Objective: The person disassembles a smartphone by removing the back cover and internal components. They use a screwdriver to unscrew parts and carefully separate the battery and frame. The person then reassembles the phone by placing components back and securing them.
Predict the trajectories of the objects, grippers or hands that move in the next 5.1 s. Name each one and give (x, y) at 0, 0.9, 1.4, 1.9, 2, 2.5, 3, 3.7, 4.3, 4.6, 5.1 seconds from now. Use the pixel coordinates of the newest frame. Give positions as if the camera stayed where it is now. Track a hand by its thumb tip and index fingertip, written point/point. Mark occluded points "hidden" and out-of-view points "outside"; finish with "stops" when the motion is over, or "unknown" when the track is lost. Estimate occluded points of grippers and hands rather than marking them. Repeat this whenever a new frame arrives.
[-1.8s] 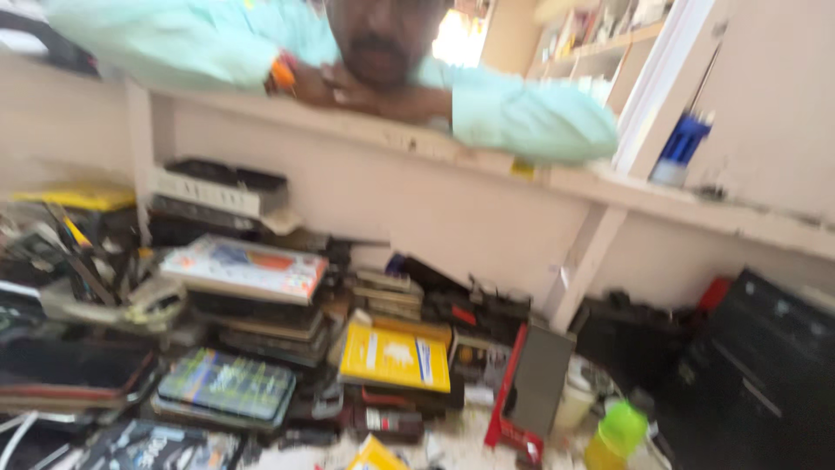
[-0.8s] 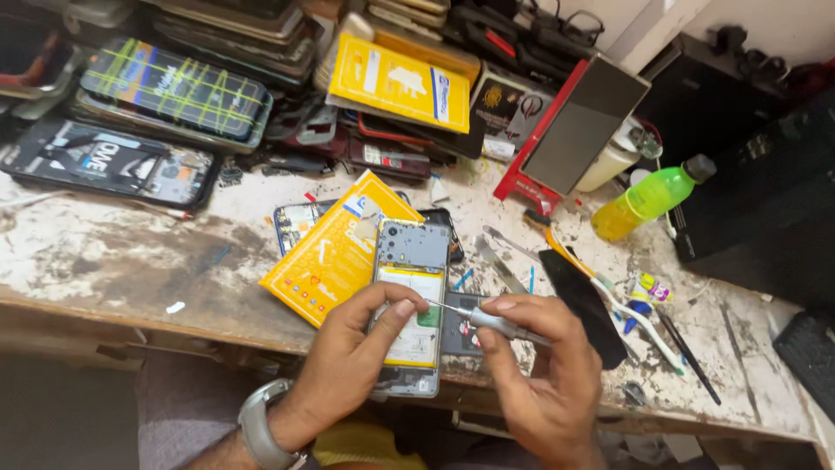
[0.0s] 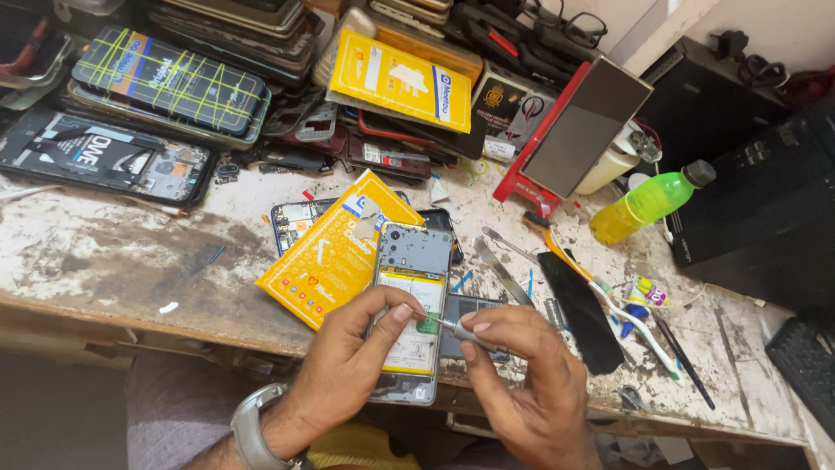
small gray screwdriver: (478, 338) (518, 286) (502, 276) (486, 262) (490, 256) (480, 257) (480, 250) (488, 252) (472, 264) (482, 263) (463, 265)
left hand: (405, 312)/(416, 318) (416, 330)/(429, 313) (412, 332)/(428, 316) (410, 337)/(427, 322) stops
right hand: (466, 348)/(488, 328) (509, 298)/(535, 280) (490, 284)/(510, 269) (486, 278)/(490, 251) (481, 261)/(489, 235) (478, 261)/(477, 225) (472, 268)/(471, 235) (471, 251)/(481, 229) (461, 277)/(464, 244) (464, 269)/(478, 248) (445, 274)/(460, 255)

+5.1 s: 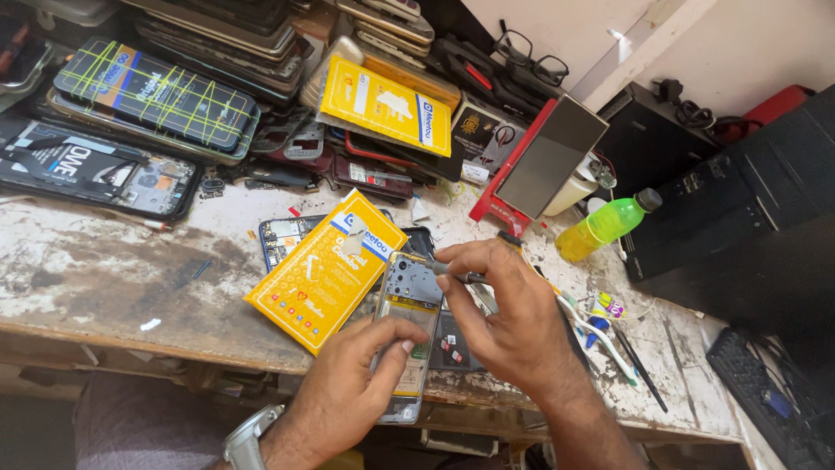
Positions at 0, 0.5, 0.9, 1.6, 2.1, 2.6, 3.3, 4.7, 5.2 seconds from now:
opened smartphone with exposed battery: (407, 338) (405, 337) (404, 336) (405, 336) (398, 334) (402, 333) (389, 321) (398, 325) (398, 325)
small gray screwdriver: (462, 274) (459, 271) (464, 264) (443, 252) (437, 256) (439, 257) (499, 341) (482, 356) (480, 355)
left hand: (403, 346)/(417, 338) (402, 347)/(416, 338) (401, 346)/(416, 337) (401, 348)/(414, 339) (400, 345)/(413, 337) (402, 345)/(413, 337) (390, 333)/(403, 325) (408, 336)/(407, 331) (410, 336)/(412, 331)
right hand: (445, 283)/(460, 265) (446, 282)/(462, 266) (439, 266)/(459, 257) (428, 259)/(437, 236) (431, 266)/(429, 236) (429, 263)/(437, 237) (486, 340)/(504, 323) (468, 364)/(503, 346) (468, 364)/(498, 348)

